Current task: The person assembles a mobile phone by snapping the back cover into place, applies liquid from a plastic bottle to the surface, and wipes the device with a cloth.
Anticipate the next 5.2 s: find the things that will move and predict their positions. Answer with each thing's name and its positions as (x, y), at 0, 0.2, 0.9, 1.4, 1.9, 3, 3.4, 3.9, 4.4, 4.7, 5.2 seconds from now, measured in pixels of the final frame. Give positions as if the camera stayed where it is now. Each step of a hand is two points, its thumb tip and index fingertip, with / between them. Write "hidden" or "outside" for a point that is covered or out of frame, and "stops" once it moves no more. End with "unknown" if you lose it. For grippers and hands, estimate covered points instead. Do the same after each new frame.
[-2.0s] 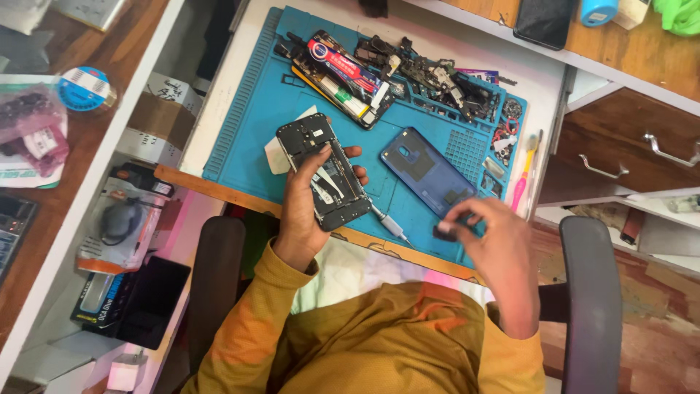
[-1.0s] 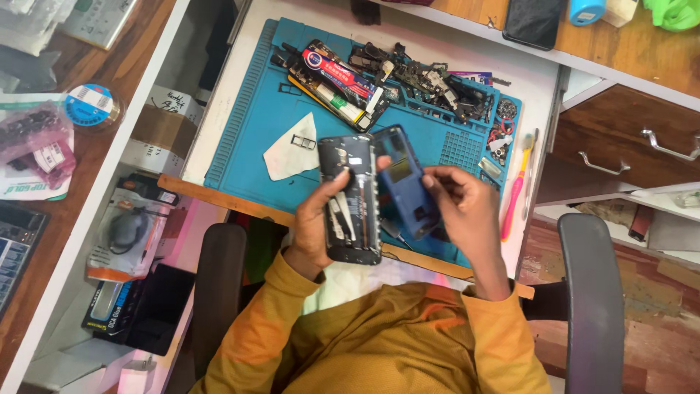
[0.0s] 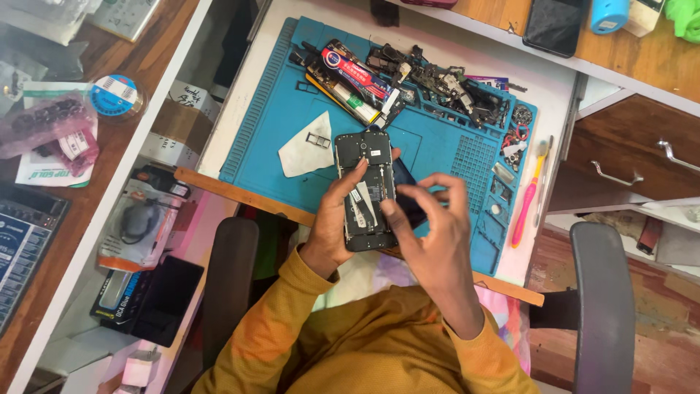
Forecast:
mobile phone body: (366, 192) (366, 191) (425, 173) (384, 180) (379, 181) (397, 174) (380, 186) (377, 191) (375, 191) (382, 191) (388, 196)
blue phone back cover: (407, 192) (400, 177) (387, 182) (369, 179) (376, 184) (401, 166) (380, 178) (377, 182) (375, 185) (382, 184) (388, 193)
left hand: (360, 163)/(386, 149) (355, 157)/(392, 150) (383, 204)/(328, 129) (383, 201)/(353, 136) (362, 171)/(355, 142) (377, 186)/(367, 157) (381, 196)/(373, 179) (384, 200)/(384, 189) (385, 200)/(383, 194) (387, 197)/(383, 192) (385, 205)/(390, 196)
right hand: (387, 204)/(401, 190) (380, 205)/(384, 203) (424, 191)/(441, 152) (399, 197)/(395, 163) (386, 223)/(379, 178) (450, 199)/(451, 185) (420, 198)/(423, 182) (415, 193)/(403, 175) (408, 187)/(399, 173) (393, 194)/(393, 156) (386, 195)/(388, 171)

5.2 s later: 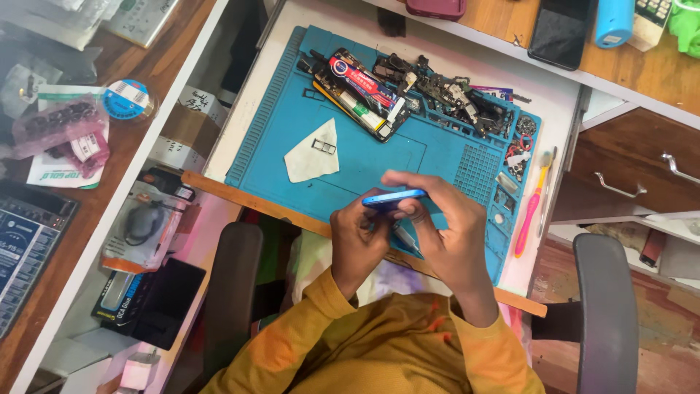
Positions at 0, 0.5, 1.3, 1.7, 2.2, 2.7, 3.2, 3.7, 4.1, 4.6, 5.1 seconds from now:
mobile phone body: (394, 200) (383, 206) (379, 201) (379, 203) (377, 199) (371, 200) (370, 201) (371, 202) (380, 202) (375, 195) (419, 184)
blue phone back cover: (394, 197) (380, 203) (377, 214) (379, 205) (377, 201) (371, 204) (370, 205) (369, 209) (376, 210) (375, 197) (419, 184)
left hand: (390, 209)/(395, 200) (387, 211)/(393, 196) (390, 226)/(340, 146) (385, 211)/(347, 173) (384, 207)/(343, 176) (398, 213)/(341, 184) (391, 211)/(346, 186) (379, 215)/(352, 186) (387, 210)/(358, 188) (320, 182)/(344, 177) (358, 177)/(370, 165)
right hand: (393, 198)/(395, 175) (399, 194)/(386, 185) (448, 211)/(425, 212) (440, 228)/(423, 196) (429, 212)/(418, 195) (422, 202)/(410, 194) (410, 203)/(401, 191) (401, 209)/(394, 191) (390, 210)/(395, 192) (423, 219)/(415, 192) (483, 193)/(461, 195)

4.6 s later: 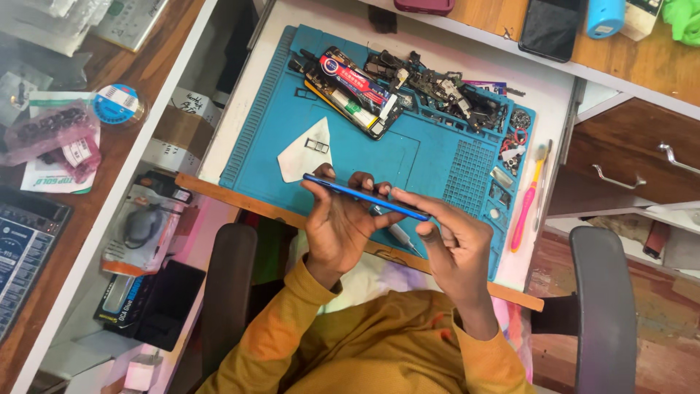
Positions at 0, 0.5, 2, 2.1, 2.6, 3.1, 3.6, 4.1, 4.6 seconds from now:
mobile phone body: (366, 196) (411, 185) (243, 170) (253, 173) (288, 169) (319, 193) (324, 192) (336, 189) (338, 188)
blue phone back cover: (366, 198) (411, 185) (243, 170) (253, 173) (288, 169) (312, 216) (325, 227) (338, 233) (340, 234)
SIM card tray: (316, 146) (316, 146) (301, 145) (298, 143) (351, 147) (365, 194) (370, 202) (381, 207) (375, 205)
white paper scrap: (305, 154) (305, 154) (305, 154) (305, 154) (348, 140) (364, 146) stops
left hand: (312, 184)/(335, 179) (350, 179)/(363, 167) (196, 145)/(205, 105) (217, 143)/(241, 120) (290, 182)/(281, 163) (340, 206)/(338, 199) (352, 222)/(351, 201) (361, 220)/(365, 202) (363, 220)/(367, 205)
right hand: (413, 219)/(406, 193) (475, 192)/(454, 195) (306, 144)/(297, 130) (309, 145)/(302, 133) (362, 136)/(363, 120) (397, 192)/(392, 177) (399, 198)/(392, 200) (407, 202)/(405, 208) (400, 209)/(388, 203)

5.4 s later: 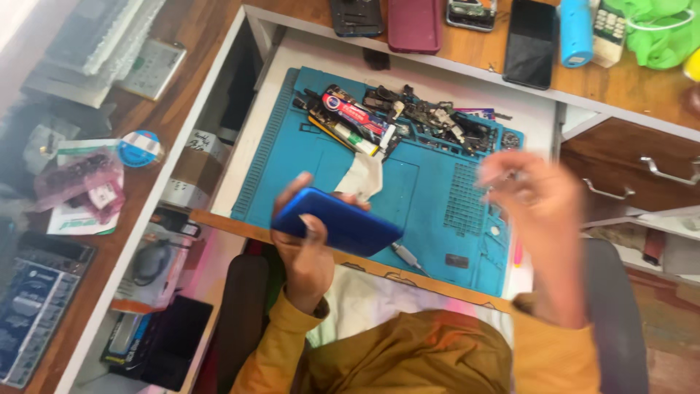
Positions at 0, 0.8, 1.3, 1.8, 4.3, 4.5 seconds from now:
mobile phone body: (338, 222) (360, 247) (369, 250) (368, 252) stops
blue phone back cover: (338, 222) (360, 247) (369, 250) (368, 252) stops
clear plastic bottle: hidden hidden (422, 227) (408, 214) hidden hidden
left hand: (315, 218)/(315, 179) (318, 190)/(369, 185) (334, 190)/(389, 187) (335, 191)/(389, 193) stops

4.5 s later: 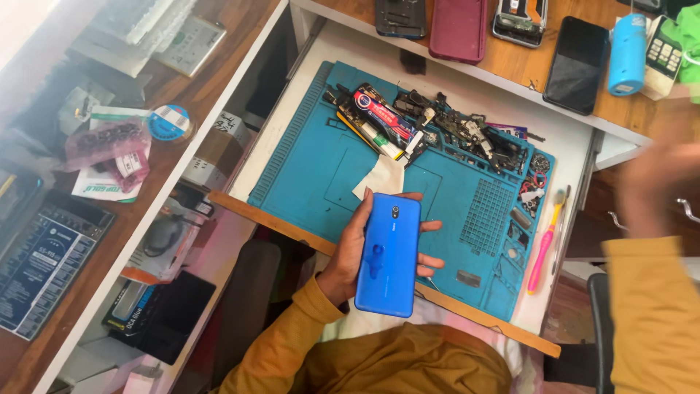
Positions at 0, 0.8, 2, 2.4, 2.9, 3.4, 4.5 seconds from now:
small wiping cloth: (428, 115) (405, 97) (376, 235) (373, 245) (372, 255) (384, 225) (367, 273)
left hand: (365, 189)/(422, 197) (361, 189)/(417, 194) (348, 188)/(408, 195) (353, 188)/(412, 195) (370, 188)/(416, 201) (371, 188)/(421, 200) (363, 189)/(410, 192)
right hand: (601, 116)/(612, 117) (406, 96)/(404, 80) (392, 252)/(380, 240) (392, 257)/(377, 243) (392, 265)/(378, 248) (389, 250)/(381, 237) (391, 287)/(374, 275)

